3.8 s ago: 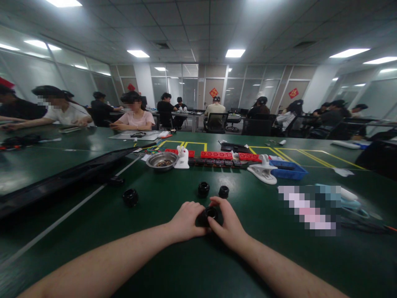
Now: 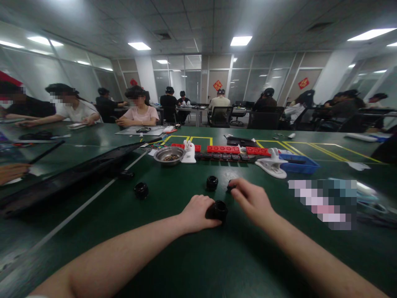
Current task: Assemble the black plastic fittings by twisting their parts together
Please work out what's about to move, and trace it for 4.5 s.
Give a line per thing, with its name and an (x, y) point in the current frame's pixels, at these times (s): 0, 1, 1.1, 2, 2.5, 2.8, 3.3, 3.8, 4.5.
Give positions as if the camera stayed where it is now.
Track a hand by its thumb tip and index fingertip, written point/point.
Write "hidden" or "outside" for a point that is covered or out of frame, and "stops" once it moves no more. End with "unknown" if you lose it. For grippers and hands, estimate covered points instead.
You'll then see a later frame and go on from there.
right hand: (228, 191)/(228, 186) (220, 214)/(214, 202) (216, 214)/(216, 199) (219, 216)/(213, 194) (217, 214)/(214, 191) (220, 218)/(211, 198) (218, 214)/(214, 193) (217, 211)/(215, 191) (220, 212)/(215, 193)

